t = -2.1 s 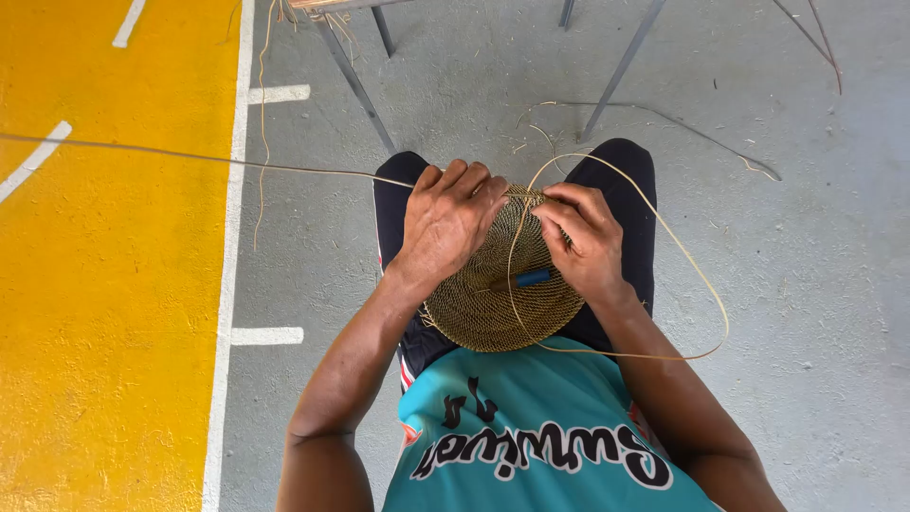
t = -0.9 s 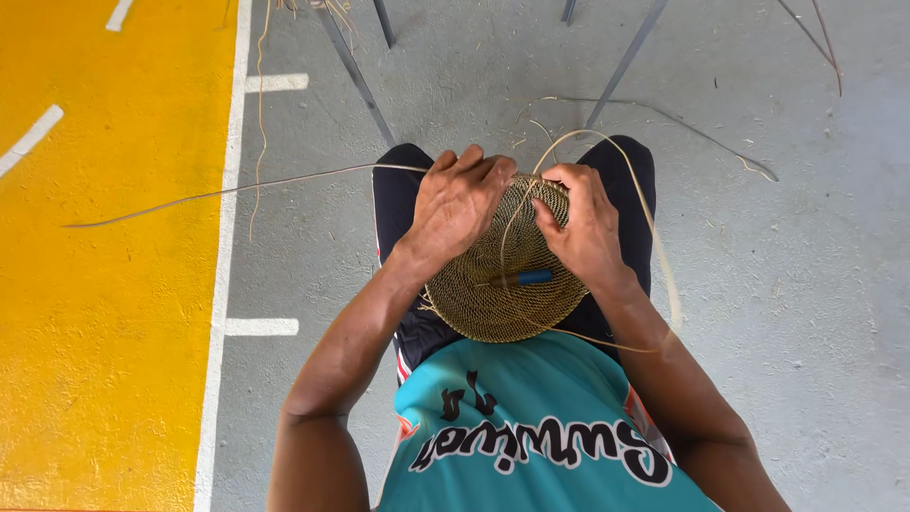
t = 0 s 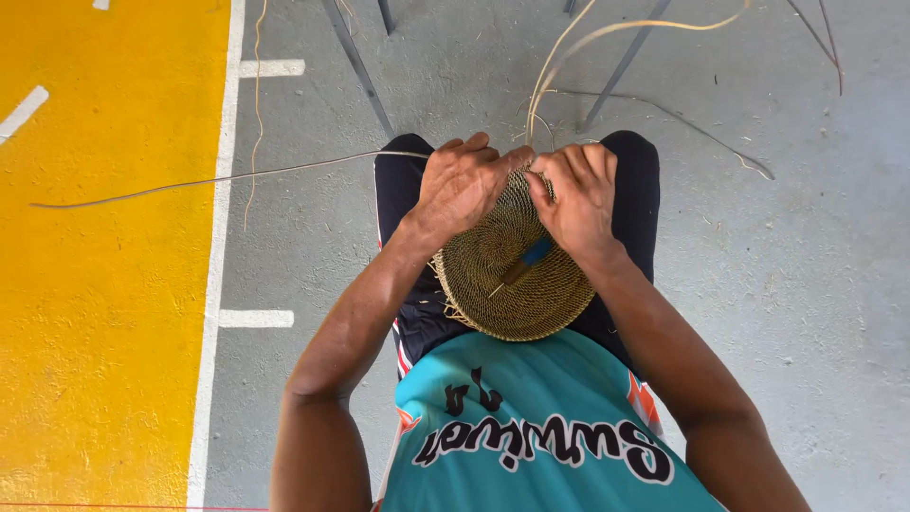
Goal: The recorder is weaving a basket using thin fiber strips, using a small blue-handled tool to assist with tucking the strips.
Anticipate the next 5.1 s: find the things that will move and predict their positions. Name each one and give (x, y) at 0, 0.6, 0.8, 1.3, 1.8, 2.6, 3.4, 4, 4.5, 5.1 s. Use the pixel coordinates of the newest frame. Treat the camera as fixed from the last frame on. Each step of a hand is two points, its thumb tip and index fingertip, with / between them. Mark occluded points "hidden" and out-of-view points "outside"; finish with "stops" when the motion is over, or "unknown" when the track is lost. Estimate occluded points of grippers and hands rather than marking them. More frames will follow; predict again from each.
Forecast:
pale thin fiber strip: (611, 28) (666, 66) (687, 34) (469, 156) (570, 215) (584, 194) (556, 183) (506, 220) (508, 206) (764, 120)
long dark fiber strip: (227, 178) (226, 174) (223, 176) (201, 148) (209, 170) (206, 167) (227, 171) (228, 177) (250, 181) (205, 116)
left hand: (509, 171)/(524, 150) (503, 161)/(493, 157) (500, 160)/(495, 154) (501, 175)/(496, 170) (504, 176)/(500, 168) (509, 177)/(501, 172) (509, 172)/(503, 166) (505, 170)/(499, 165) (503, 182)/(498, 175) (505, 165)/(509, 150)
right hand: (529, 176)/(539, 170) (499, 215)/(513, 194) (510, 203)/(499, 193) (512, 118)/(508, 97) (544, 136)/(549, 127) (526, 155)/(532, 155) (522, 165)/(523, 164) (499, 287)/(478, 286) (463, 316)/(464, 308) (562, 203)/(568, 176)

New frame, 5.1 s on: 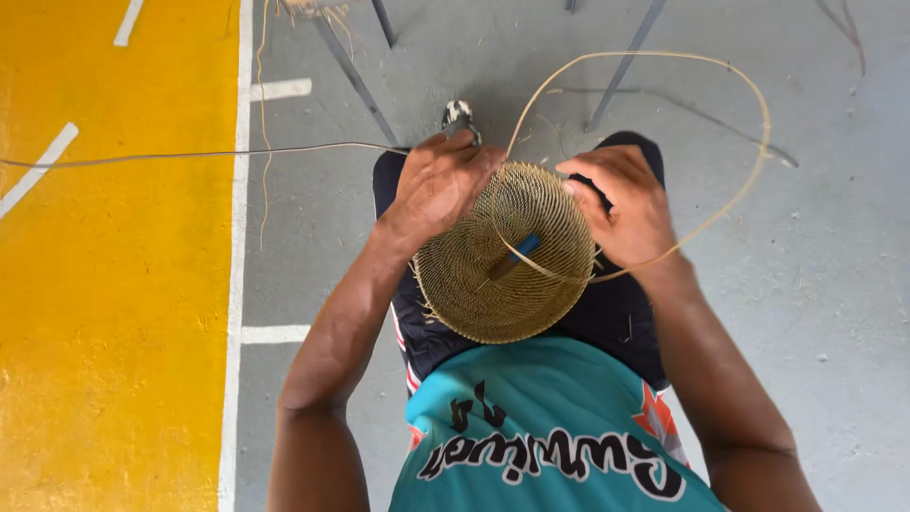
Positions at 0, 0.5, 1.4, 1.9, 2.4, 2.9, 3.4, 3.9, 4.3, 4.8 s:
round woven basket: (505, 253) (513, 261) (507, 263) (507, 264) (504, 263) (516, 264) (511, 256) (509, 249) (508, 271) (508, 267)
pale thin fiber strip: (754, 92) (677, 232) (663, 220) (677, 188) (641, 140) (594, 55) (549, 75) (473, 260) (446, 199) (580, 228)
long dark fiber strip: (202, 154) (199, 186) (252, 188) (237, 198) (233, 193) (213, 214) (275, 226) (249, 245) (192, 175) (258, 207)
left hand: (494, 168)/(496, 152) (497, 207)/(470, 185) (495, 189)/(498, 172) (503, 188)/(508, 172) (502, 178)/(499, 169) (492, 189)/(523, 161) (490, 171)/(502, 151) (474, 170)/(489, 150) (488, 191)/(499, 182) (494, 186)/(502, 163)
right hand: (552, 199)/(554, 172) (536, 190)/(548, 185) (528, 202)/(537, 179) (531, 179)/(535, 173) (515, 191)/(521, 184) (521, 144)/(520, 138) (498, 186)/(503, 171) (438, 454)/(422, 443) (467, 113)/(454, 87) (518, 167)/(519, 165)

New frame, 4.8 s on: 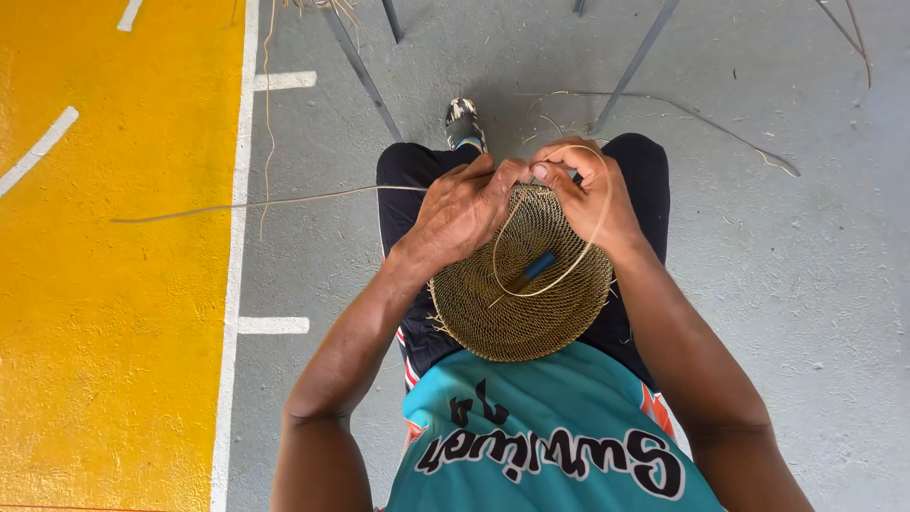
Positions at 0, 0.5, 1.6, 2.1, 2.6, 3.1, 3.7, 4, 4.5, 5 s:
pale thin fiber strip: (594, 235) (532, 217) (572, 226) (576, 229) (585, 238) (587, 236) (557, 218) (536, 205) (543, 214) (578, 221)
long dark fiber strip: (267, 202) (260, 217) (289, 192) (282, 199) (277, 201) (267, 191) (273, 188) (312, 193) (310, 183) (288, 168)
right hand: (534, 169)/(534, 167) (531, 176)/(527, 174) (575, 218)/(584, 205) (560, 220)/(579, 197) (564, 213)/(572, 194) (562, 212)/(563, 197) (642, 186)/(634, 176) (635, 210)/(618, 209) (596, 241)/(606, 235) (574, 221)/(583, 196)

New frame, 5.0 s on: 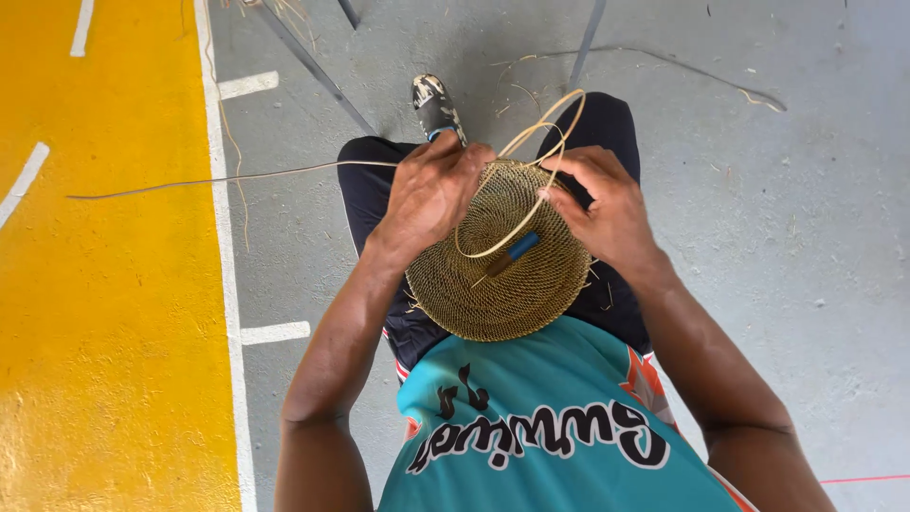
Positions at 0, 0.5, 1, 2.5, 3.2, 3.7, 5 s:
round woven basket: (498, 252) (484, 249) (494, 250) (482, 250) (494, 247) (496, 243) (486, 232)
pale thin fiber strip: (546, 189) (542, 171) (490, 147) (495, 45) (654, 93) (612, 71) (585, 93)
long dark fiber strip: (235, 178) (187, 210) (213, 187) (176, 204) (203, 231) (199, 243) (231, 181)
left hand: (482, 166)/(484, 156) (477, 174)/(476, 154) (477, 178)/(490, 133) (461, 168)/(470, 147) (451, 169)/(457, 148) (453, 162)/(465, 151) (470, 152)/(464, 142)
right hand: (542, 189)/(548, 162) (499, 171)/(500, 154) (502, 136)/(502, 128) (504, 212)/(503, 184) (609, 296)/(546, 200) (733, 222)/(634, 165) (498, 163)/(498, 137)

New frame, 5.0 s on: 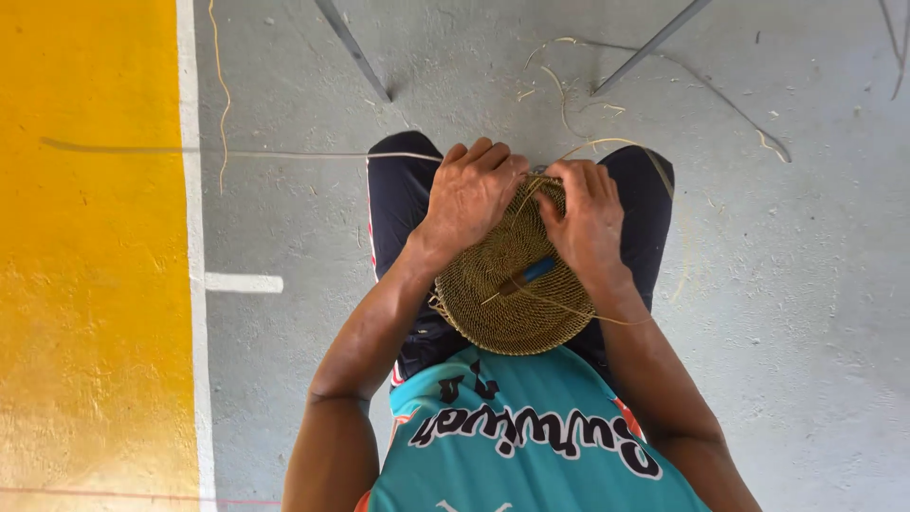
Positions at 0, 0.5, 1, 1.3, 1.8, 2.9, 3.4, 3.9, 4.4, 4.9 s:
round woven basket: (516, 266) (518, 279) (528, 281) (523, 283) (526, 288) stops
pale thin fiber strip: (654, 159) (624, 103) (645, 98) (615, 119) (661, 377) (609, 238) (619, 232) (580, 246) (574, 236) (571, 233)
long dark fiber strip: (242, 152) (261, 198) (264, 190) (266, 206) (246, 234) (269, 209) (253, 204) (250, 199) (290, 221) (276, 208)
left hand: (520, 180)/(516, 168) (518, 197)/(525, 184) (520, 207)/(545, 181) (517, 202)/(539, 177) (517, 204)/(535, 186) (518, 207)/(525, 183) (518, 205)/(523, 184) (520, 204)/(524, 190) (520, 206)/(514, 200) (514, 203)/(511, 199)
right hand: (541, 195)/(553, 173) (552, 204)/(554, 206) (561, 171)/(564, 169) (541, 215)/(545, 206) (622, 334)/(619, 330) (536, 189)/(537, 186) (534, 190)/(535, 189) (530, 195)/(536, 189) (561, 220)/(566, 208) (539, 223)/(554, 199)

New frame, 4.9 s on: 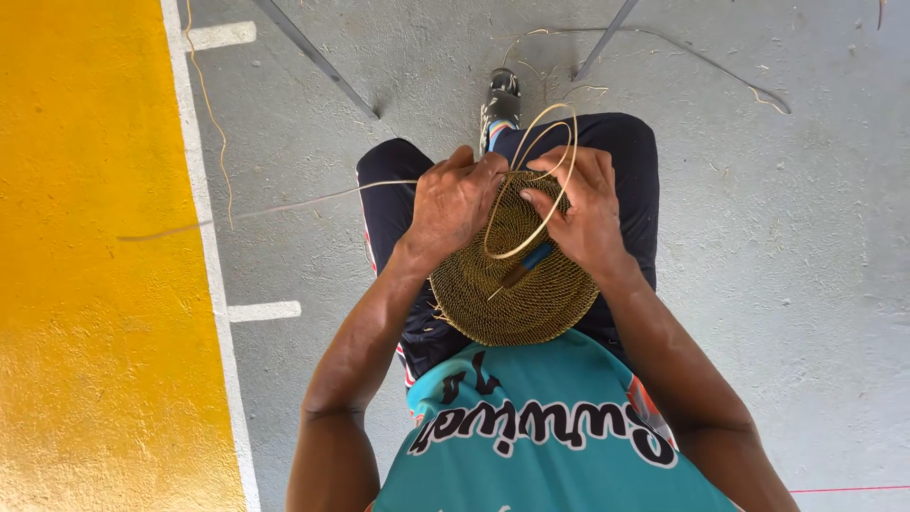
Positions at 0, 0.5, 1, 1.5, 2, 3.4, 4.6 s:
round woven basket: (515, 259) (521, 259) (522, 253) (524, 256) (522, 250) (442, 193) (518, 252)
pale thin fiber strip: (559, 196) (556, 104) (551, 203) (446, 231) (433, 258) (411, 39) (691, 198)
long dark fiber strip: (270, 210) (259, 228) (272, 244) (276, 242) (275, 256) (443, 14) (240, 142)
left hand: (499, 176)/(495, 171) (493, 184)/(513, 157) (488, 174)/(504, 151) (491, 177)/(504, 157) (476, 171)/(492, 158) (422, 117)/(429, 107) (526, 189)/(513, 158)
right hand: (526, 191)/(535, 164) (510, 159)/(516, 151) (504, 266)/(483, 266) (486, 282)/(476, 279) (488, 320)/(480, 294) (577, 226)/(570, 217) (545, 180)/(558, 177)

